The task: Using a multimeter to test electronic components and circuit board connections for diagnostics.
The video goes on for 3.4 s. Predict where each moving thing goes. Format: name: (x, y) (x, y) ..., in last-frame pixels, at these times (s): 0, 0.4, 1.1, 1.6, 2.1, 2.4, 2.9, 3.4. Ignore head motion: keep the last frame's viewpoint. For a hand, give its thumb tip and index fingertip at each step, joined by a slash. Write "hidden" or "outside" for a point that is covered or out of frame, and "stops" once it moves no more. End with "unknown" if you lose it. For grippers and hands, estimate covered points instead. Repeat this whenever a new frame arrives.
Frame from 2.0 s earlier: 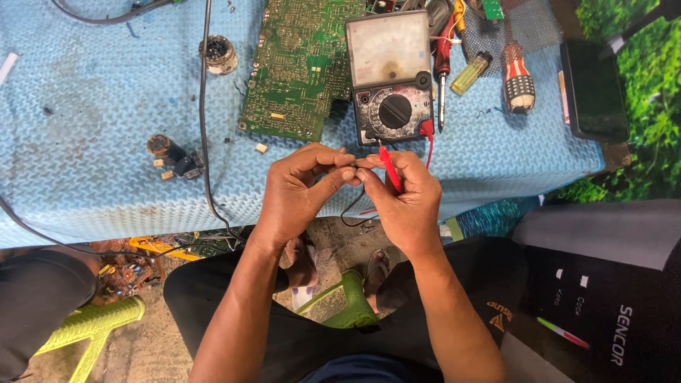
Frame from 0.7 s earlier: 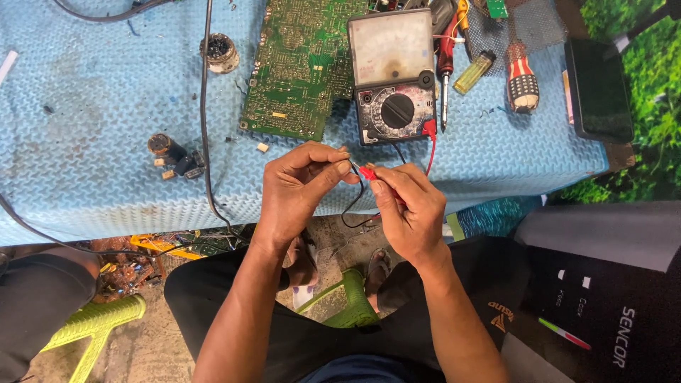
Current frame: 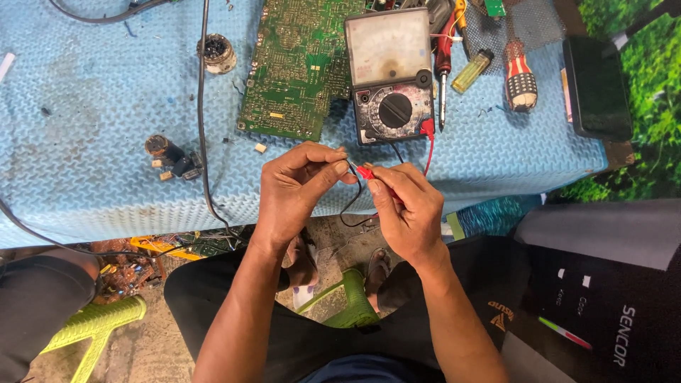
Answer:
red multimeter probe: (375, 180) (375, 180) (375, 181) (375, 182) (383, 184) (378, 182) (380, 189) (383, 191)

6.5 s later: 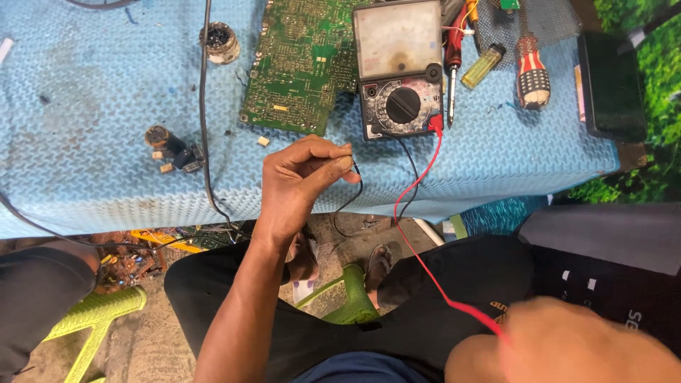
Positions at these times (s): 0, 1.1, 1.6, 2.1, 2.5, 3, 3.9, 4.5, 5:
red multimeter probe: (500, 332) (382, 191) (386, 193) (385, 192) (387, 193) (387, 193) (397, 174) stops
small cream electronic component: hidden hidden hidden hidden hidden hidden (341, 167) (288, 158) (248, 151)
left hand: (350, 165)/(348, 157) (355, 165)/(349, 158) (354, 163)/(350, 155) (352, 164)/(348, 156) (353, 164)/(349, 157) (353, 164)/(349, 158) (340, 164)/(334, 151) (249, 148)/(251, 145) outside/(292, 376)
right hand: outside/(518, 360) (363, 176)/(359, 163) (365, 178)/(361, 167) (364, 180)/(363, 163) (364, 177)/(361, 165) (364, 178)/(361, 166) (361, 158)/(360, 155) (361, 162)/(358, 162) (359, 161)/(357, 163)

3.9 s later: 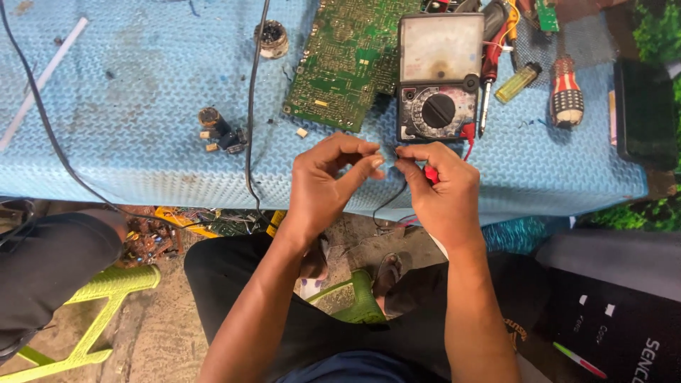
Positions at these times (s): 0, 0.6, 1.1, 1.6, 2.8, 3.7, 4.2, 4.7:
black multimeter test lead: (395, 196) (397, 198) (395, 197) (393, 196) (396, 196) (400, 196) (397, 202) (397, 210)
small cream electronic component: (378, 162) (327, 149) (289, 139) stops
small cream electronic component: (204, 134) (204, 134) (204, 134) (204, 134) (191, 133) (171, 125) hidden hidden
left hand: (379, 157)/(375, 144) (294, 134)/(297, 132) (208, 366)/(320, 343) (250, 223)/(264, 209) (186, 137)/(193, 129) (165, 121)/(157, 110) (154, 108)/(141, 93) (150, 110)/(132, 97)
right hand: (398, 155)/(398, 152) (397, 159)/(396, 158) (396, 158)/(394, 158) (396, 155)/(392, 154) (398, 162)/(397, 159) (398, 162)/(397, 156) (398, 162)/(399, 156) (398, 170)/(399, 164)

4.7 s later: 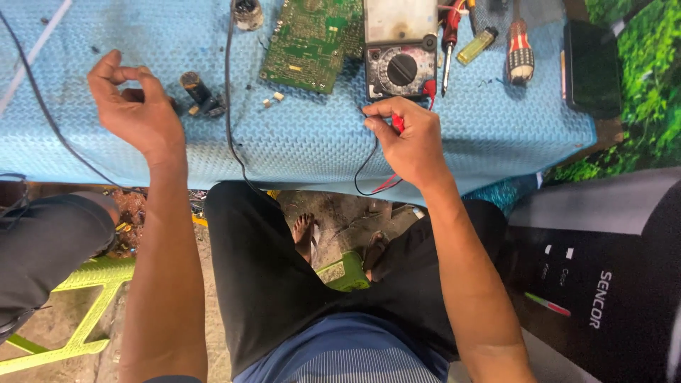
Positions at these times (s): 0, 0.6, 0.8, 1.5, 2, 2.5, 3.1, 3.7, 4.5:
left hand: (137, 73)/(120, 58) (140, 71)/(123, 55) (140, 70)/(125, 54) (137, 68)/(123, 53) (137, 69)/(122, 53) (126, 70)/(112, 55) (304, 210)/(316, 198) (280, 184)/(283, 177) (255, 227)/(255, 217)

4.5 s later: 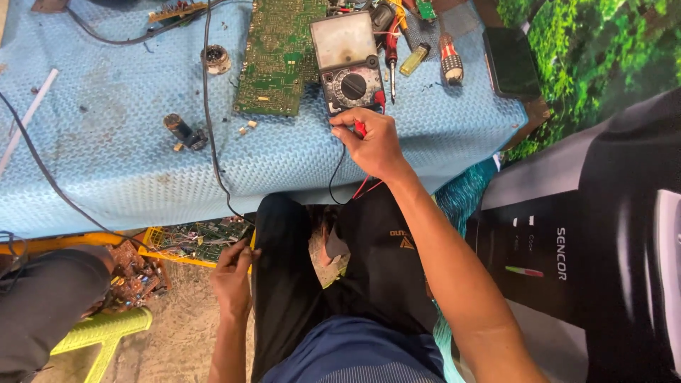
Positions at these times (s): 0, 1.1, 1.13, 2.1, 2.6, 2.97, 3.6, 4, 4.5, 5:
red multimeter probe: (360, 128) (360, 125) (360, 125) (361, 123) (360, 122) (358, 125) (357, 125) (357, 126) (354, 105) (336, 98)
black multimeter test lead: (339, 163) (336, 161) (337, 161) (335, 160) (338, 160) (338, 162) (334, 157) (335, 149) (325, 125) (314, 111)
small cream electronic component: hidden hidden hidden hidden hidden hidden hidden hidden (290, 101) (299, 90)
left hand: (246, 250)/(244, 241) (287, 235)/(286, 233) (292, 232)/(292, 230) (294, 187)/(289, 187) (289, 190)/(279, 188) (268, 211)/(270, 212) (267, 210)/(265, 210) (269, 224)/(267, 220) (298, 107)/(291, 94) (304, 96)/(299, 83)
right hand: (334, 128)/(332, 122) (332, 128)/(328, 121) (332, 128)/(328, 121) (333, 125)/(329, 119) (334, 127)/(330, 121) (333, 129)/(330, 122) (329, 127)/(326, 119) (331, 123)/(331, 117) (325, 96)/(323, 87) (314, 84)/(313, 80)

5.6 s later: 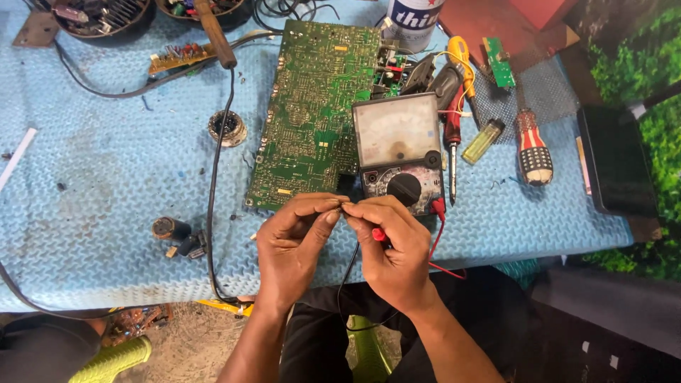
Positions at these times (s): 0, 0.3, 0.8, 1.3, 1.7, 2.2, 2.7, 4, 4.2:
red multimeter probe: (379, 234) (376, 234) (374, 234) (369, 238) (370, 240) (369, 239) (370, 242) (345, 227) (346, 227)
black multimeter test lead: (353, 255) (349, 258) (346, 257) (348, 264) (349, 268) (348, 268) (349, 253) (346, 268) (347, 268)
small cream electronic component: (335, 210) (338, 211) (338, 215) (335, 220) (334, 221) (334, 223) (324, 222) stops
left hand: (335, 212)/(334, 205) (334, 214)/(335, 208) (336, 218)/(333, 212) (336, 224)/(331, 220) (332, 224)/(330, 220) (326, 224)/(332, 221) (319, 222)/(326, 226) (323, 224)/(329, 233) (323, 223)/(331, 232)
right hand: (354, 211)/(348, 207) (351, 216)/(345, 212) (348, 215)/(344, 213) (348, 216)/(342, 220) (348, 219)/(343, 223) (348, 219)/(341, 226) (356, 244)/(347, 219) (344, 226)/(343, 221) (345, 225)/(342, 221)

